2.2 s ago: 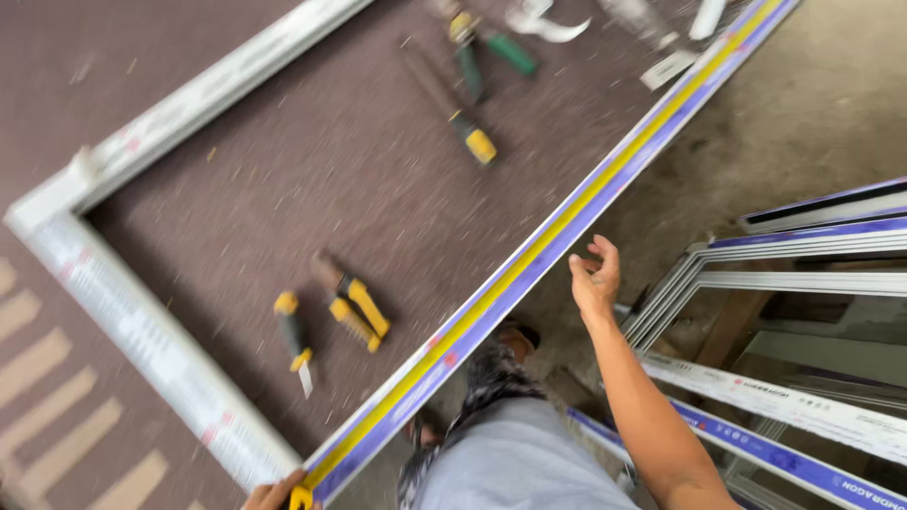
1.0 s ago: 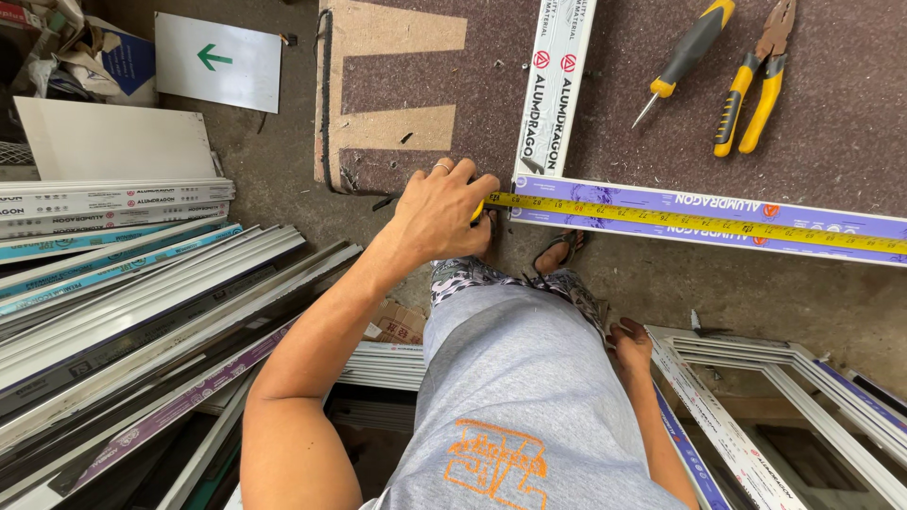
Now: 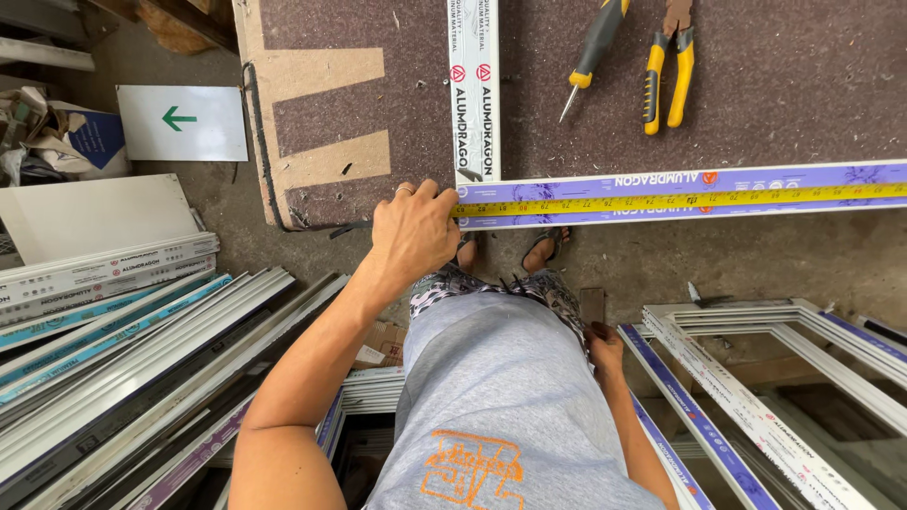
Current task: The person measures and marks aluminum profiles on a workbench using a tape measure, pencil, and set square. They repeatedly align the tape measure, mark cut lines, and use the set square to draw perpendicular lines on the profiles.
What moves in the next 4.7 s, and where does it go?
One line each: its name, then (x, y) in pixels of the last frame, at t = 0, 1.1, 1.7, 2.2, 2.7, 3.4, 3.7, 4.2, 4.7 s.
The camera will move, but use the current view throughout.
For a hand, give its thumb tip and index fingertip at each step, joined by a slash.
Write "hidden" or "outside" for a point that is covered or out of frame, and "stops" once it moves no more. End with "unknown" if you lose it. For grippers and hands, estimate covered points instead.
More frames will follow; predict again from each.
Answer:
left hand: (449, 222)/(448, 201) (449, 215)/(447, 196) (453, 214)/(451, 194) (454, 214)/(454, 194) (448, 217)/(449, 197) (453, 221)/(449, 204) (462, 217)/(459, 200) (459, 220)/(455, 206) (476, 231)/(466, 213)
right hand: (583, 321)/(589, 310) (591, 317)/(597, 308) (579, 310)/(586, 300) (573, 305)/(580, 296) (591, 287)/(613, 269) (688, 230)/(772, 206) (694, 228)/(781, 222) (684, 225)/(765, 220) (691, 228)/(780, 212)

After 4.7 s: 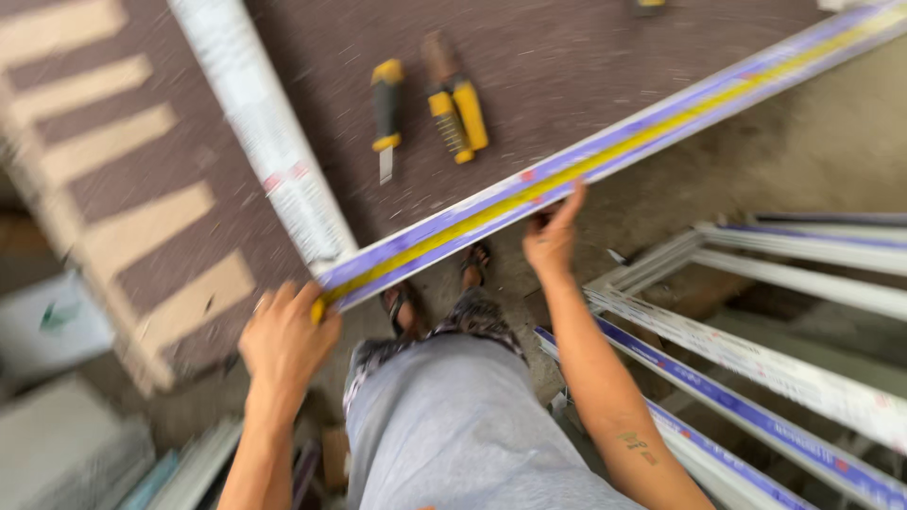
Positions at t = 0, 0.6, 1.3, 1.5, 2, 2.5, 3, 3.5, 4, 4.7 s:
yellow and black tape measure: (316, 309) (365, 252) (743, 117) (834, 77) outside outside outside (902, 69) (886, 68) (878, 67)
left hand: (334, 307)/(320, 295) (381, 251)/(373, 231) (771, 120)/(731, 113) (866, 81)/(821, 70) outside outside outside (900, 51)/(896, 46) (882, 59)/(877, 55) (881, 65)/(865, 58)
right hand: (539, 218)/(587, 180) (572, 217)/(622, 173) (743, 235)/(749, 218) (790, 214)/(794, 201) outside outside outside outside outside outside

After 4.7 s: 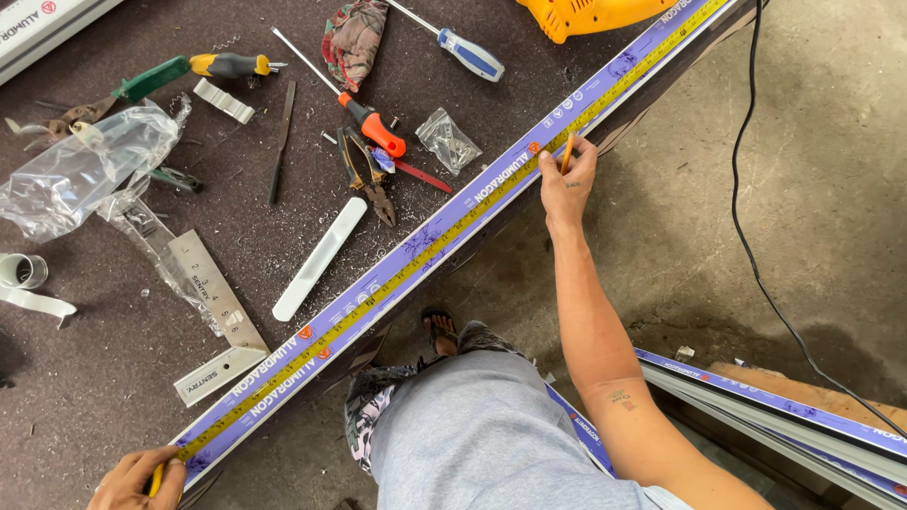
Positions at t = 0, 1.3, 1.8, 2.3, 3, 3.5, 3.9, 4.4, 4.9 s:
yellow and black tape measure: (156, 479) outside outside (156, 498) (152, 501) outside outside outside outside
short yellow pencil: (567, 153) (502, 258) (466, 274) (353, 373) (303, 400) (305, 395) (305, 407) (316, 387) (314, 388)
left hand: (177, 463)/(173, 449) (192, 500)/(189, 496) (177, 499)/(174, 494) (166, 484)/(163, 480) (161, 491)/(153, 478) outside outside outside outside
right hand: (545, 155)/(568, 140) (508, 253)/(491, 254) (458, 265)/(457, 259) (338, 375)/(337, 367) (287, 399)/(291, 388) (294, 391)/(293, 384) (294, 397)/(295, 396) (304, 380)/(306, 378) (303, 380)/(304, 381)

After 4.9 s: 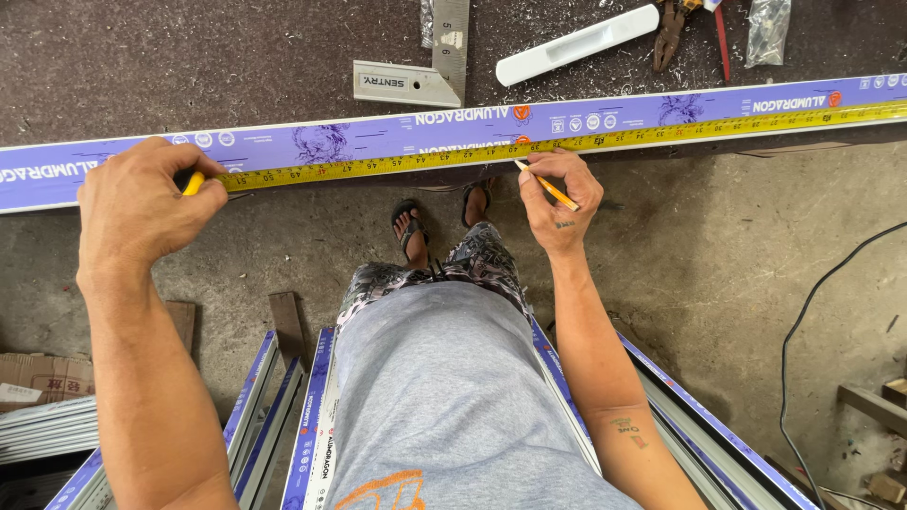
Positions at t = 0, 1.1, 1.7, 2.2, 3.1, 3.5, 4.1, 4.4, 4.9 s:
short yellow pencil: (548, 187) (519, 188) (515, 186) (515, 186) (515, 184) (517, 183) (518, 186) (568, 215) (601, 199)
right hand: (528, 172)/(534, 173) (499, 177)/(503, 176) (495, 173)/(498, 173) (495, 172)/(499, 173) (493, 174)/(497, 172) (493, 174)/(498, 172) (496, 176)/(498, 174) (570, 192)/(547, 203) (602, 170)/(586, 173)

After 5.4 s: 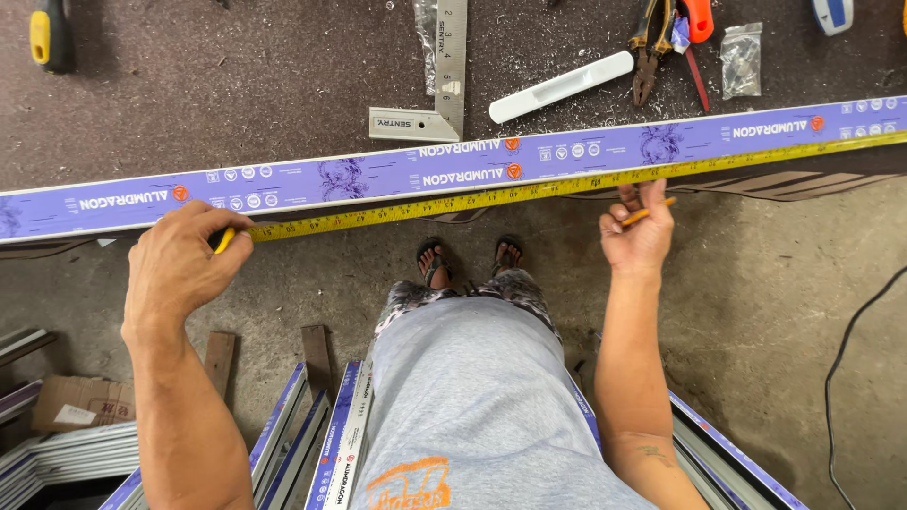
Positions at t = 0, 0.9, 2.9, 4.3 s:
yellow and black tape measure: (224, 239) (234, 204) (398, 338) (553, 253)
short yellow pencil: (645, 213) (693, 195) (574, 309) hidden
left hand: (243, 238)/(244, 227) (250, 199)/(251, 191) (390, 335)/(395, 320) (94, 227)/(89, 226)
right hand: (666, 181)/(640, 176) (674, 163)/(677, 180) (544, 307)/(536, 303) (552, 252)/(532, 218)

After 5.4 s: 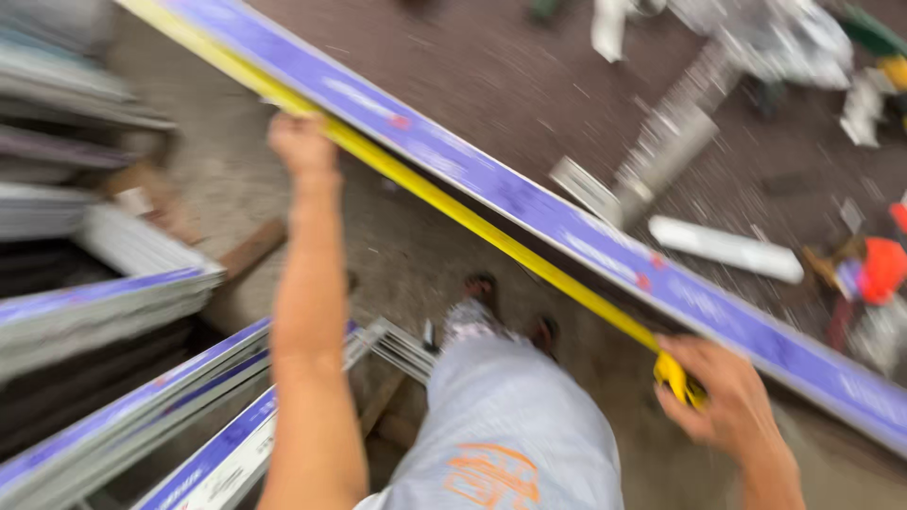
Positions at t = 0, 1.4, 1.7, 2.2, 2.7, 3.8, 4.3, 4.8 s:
yellow and black tape measure: (677, 378) (686, 363) (677, 376) (486, 333) (559, 333) (587, 100) stops
left hand: (312, 111)/(308, 104) (302, 119)/(292, 117) (294, 122)/(295, 117) (271, 117)/(280, 112) (573, 271)/(583, 271) (653, 192)/(660, 183) (660, 244)/(667, 233) (655, 245)/(667, 232)
right hand: (665, 394)/(665, 347) (683, 366)/(685, 324) (674, 383)/(676, 333) (523, 351)/(516, 292) (581, 346)/(594, 297) (799, 230)/(816, 215) (675, 253)/(681, 243) (668, 251)/(675, 241)

